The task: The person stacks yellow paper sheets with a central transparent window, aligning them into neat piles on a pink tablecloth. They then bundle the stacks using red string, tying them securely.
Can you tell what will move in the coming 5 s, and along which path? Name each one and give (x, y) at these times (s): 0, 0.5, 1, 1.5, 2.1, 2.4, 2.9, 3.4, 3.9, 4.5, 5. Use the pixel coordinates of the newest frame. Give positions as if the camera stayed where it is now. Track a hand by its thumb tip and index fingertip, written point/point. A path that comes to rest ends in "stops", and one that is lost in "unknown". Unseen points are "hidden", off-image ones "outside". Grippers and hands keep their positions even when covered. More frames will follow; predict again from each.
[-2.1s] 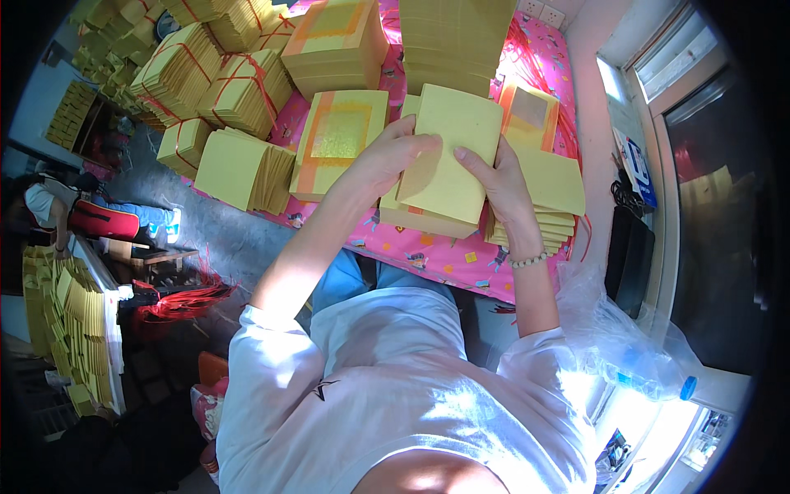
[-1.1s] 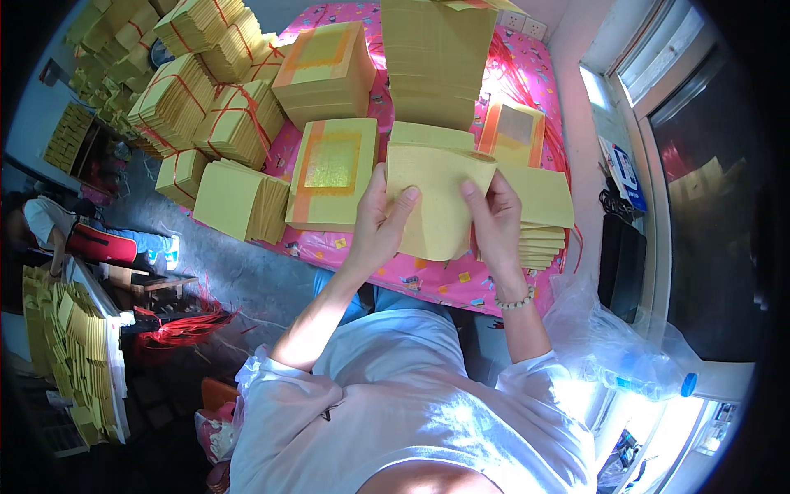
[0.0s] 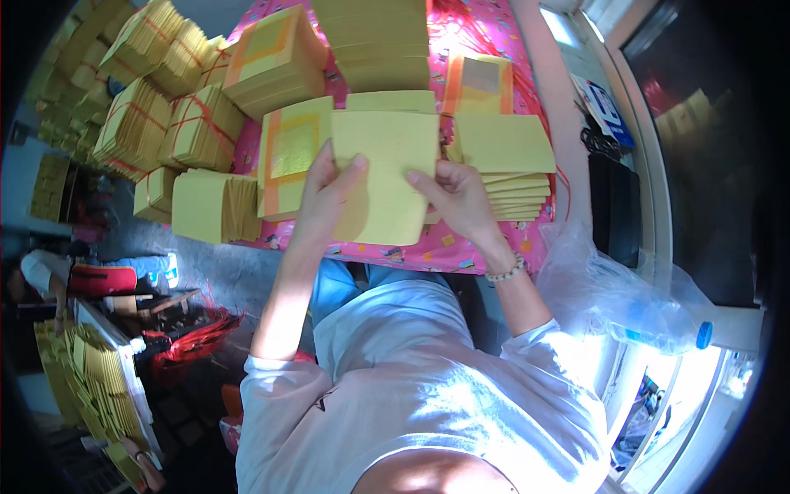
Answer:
folded yellow paper sheets: (384, 175) (377, 171) (382, 155) (491, 127) (497, 159) (497, 170) (503, 153) (503, 145) stops
left hand: (365, 155)/(364, 132) (353, 153)/(352, 131) (360, 142)/(357, 122) (462, 120)/(476, 93) (486, 150)/(495, 142) (487, 166)/(496, 146) (483, 145)/(494, 124) (361, 215)/(367, 181) (359, 215)/(360, 190) stops
right hand: (411, 176)/(407, 182) (404, 203)/(409, 217) (416, 210)/(414, 218) (547, 167)/(550, 157) (503, 173)/(524, 156) (498, 187)/(517, 173) (513, 159)/(525, 153) (436, 213)/(438, 195) (411, 208)/(413, 201) (411, 202)/(415, 200) (411, 201)/(415, 199)

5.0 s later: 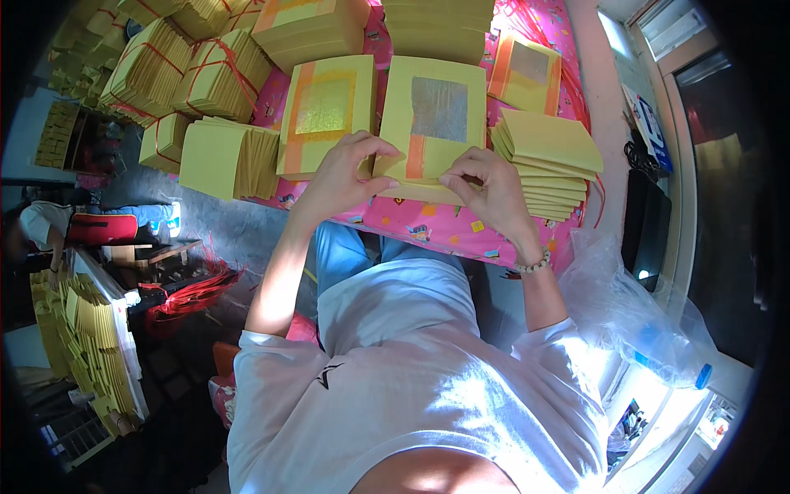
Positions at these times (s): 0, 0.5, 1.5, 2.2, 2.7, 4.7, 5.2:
folded yellow paper sheets: (433, 120) (434, 115) (418, 94) (446, 117) (442, 127) (439, 127) (434, 136)
left hand: (392, 185)/(392, 157) (415, 178)/(418, 159) (373, 123)/(376, 125) (392, 133)/(384, 104) (411, 129)/(407, 90) (413, 124)/(410, 102) (406, 125)/(407, 108)
right hand: (449, 180)/(453, 178) (453, 177)/(456, 169) outside (433, 153)/(451, 108) (444, 120)/(453, 102) (433, 137)/(453, 99) (447, 133)/(446, 115)

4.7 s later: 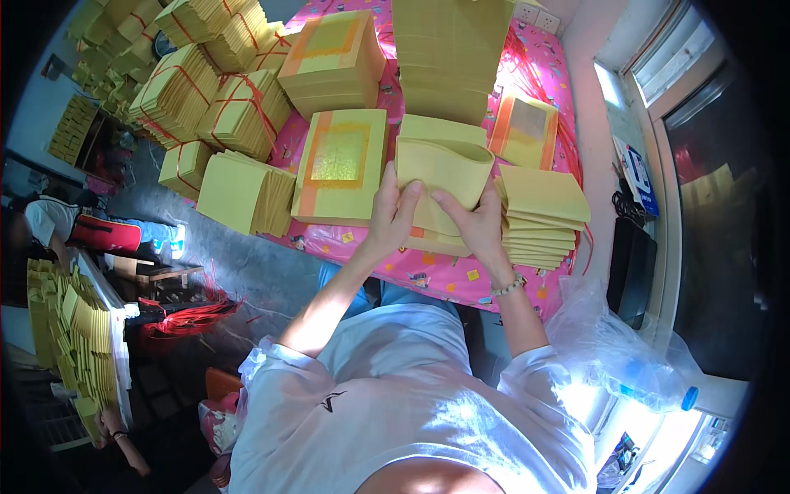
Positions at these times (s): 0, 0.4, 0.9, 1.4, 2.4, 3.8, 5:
folded yellow paper sheets: (442, 183) (437, 192) (441, 202) (438, 197) (473, 179) (534, 216) hidden
stack of folded yellow paper: (541, 221) (541, 221) (541, 221) (541, 221) (541, 221) (525, 229) (459, 161)
left hand: (419, 181)/(418, 160) (413, 182)/(415, 166) (418, 185)/(421, 171) (418, 174)/(423, 161) (465, 153)/(469, 142) (540, 213)/(533, 178) (434, 164)/(406, 139)
right hand: (436, 193)/(455, 158) (449, 190)/(449, 173) (473, 169)/(468, 164) (460, 198)/(450, 201) (475, 236)/(467, 239) (557, 241)/(545, 235) (482, 174)/(479, 166)

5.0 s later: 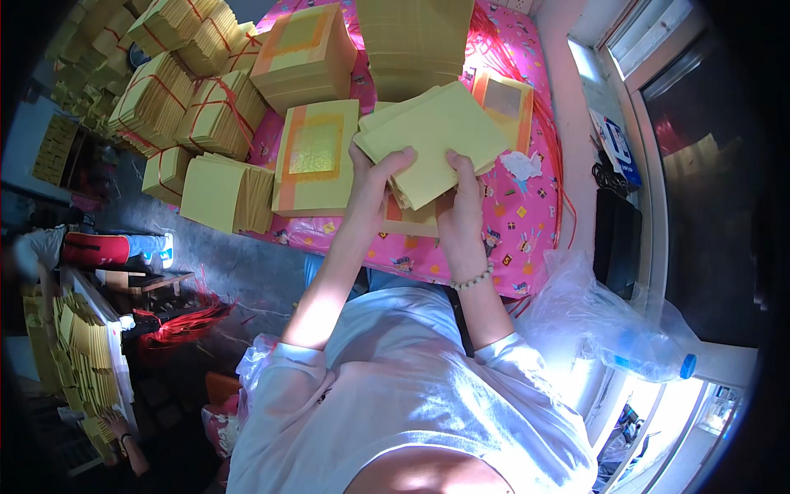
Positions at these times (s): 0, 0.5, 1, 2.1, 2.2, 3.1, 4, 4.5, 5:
stack of folded yellow paper: (432, 142) (425, 163) (430, 160) (433, 149) stops
left hand: (406, 147)/(379, 126) (398, 123)/(415, 116) (421, 112)/(428, 119) (404, 143)/(387, 117) (407, 146)/(387, 119) (398, 132)/(378, 105) (408, 128)/(387, 93) (408, 123)/(390, 92) (418, 129)/(410, 101)
right hand: (455, 153)/(454, 146) (516, 142)/(496, 140) (481, 159)/(478, 147) (466, 158)/(464, 131) (463, 160)/(464, 133) (464, 158)/(466, 133) (455, 123)/(455, 100) (447, 123)/(450, 99) (444, 126)/(449, 101)

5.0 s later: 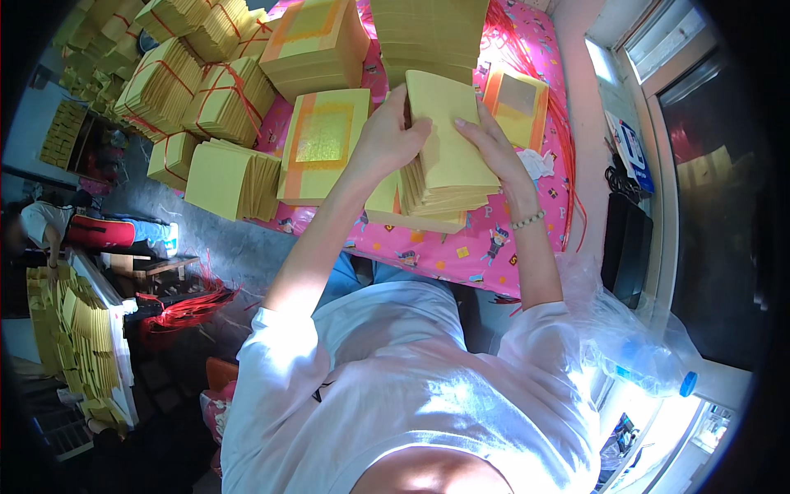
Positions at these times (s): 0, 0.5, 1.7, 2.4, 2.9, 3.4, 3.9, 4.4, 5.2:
left hand: (430, 121)/(423, 93) (422, 122)/(399, 88) (401, 129)/(400, 107) (426, 112)/(404, 76) (422, 116)/(405, 87) (436, 115)/(409, 82) (440, 128)/(406, 88) (436, 130)/(407, 90) (452, 177)/(427, 98)
right hand: (457, 120)/(463, 94) (471, 123)/(471, 96) (471, 152)/(477, 113) (470, 145)/(476, 108) (473, 135)/(477, 106) (468, 134)/(473, 106) (468, 135)/(471, 112) (461, 144)/(474, 106) (463, 142)/(473, 103)

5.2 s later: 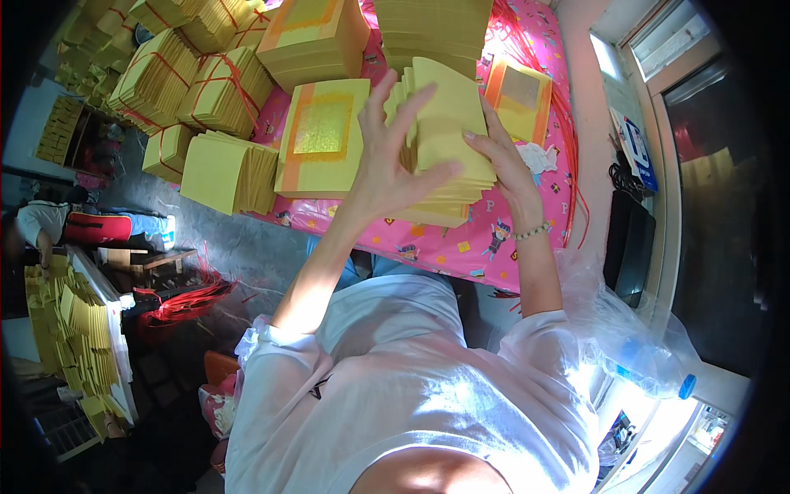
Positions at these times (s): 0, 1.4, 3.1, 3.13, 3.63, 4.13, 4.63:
stack of folded yellow paper: (227, 173) (227, 173) (232, 171) (233, 170) (234, 184) (208, 209) (289, 142)
left hand: (455, 170)/(430, 88) (442, 195)/(390, 114) (207, 201)/(232, 207) (207, 199)/(233, 206) (220, 200)/(235, 193) (214, 232)/(223, 218) (293, 190)/(269, 145)
right hand: (466, 134)/(476, 95) (454, 129)/(475, 104) (225, 147)/(253, 133) (227, 149)/(254, 134) (231, 188)/(258, 156) (226, 220)/(236, 169) (288, 179)/(315, 112)

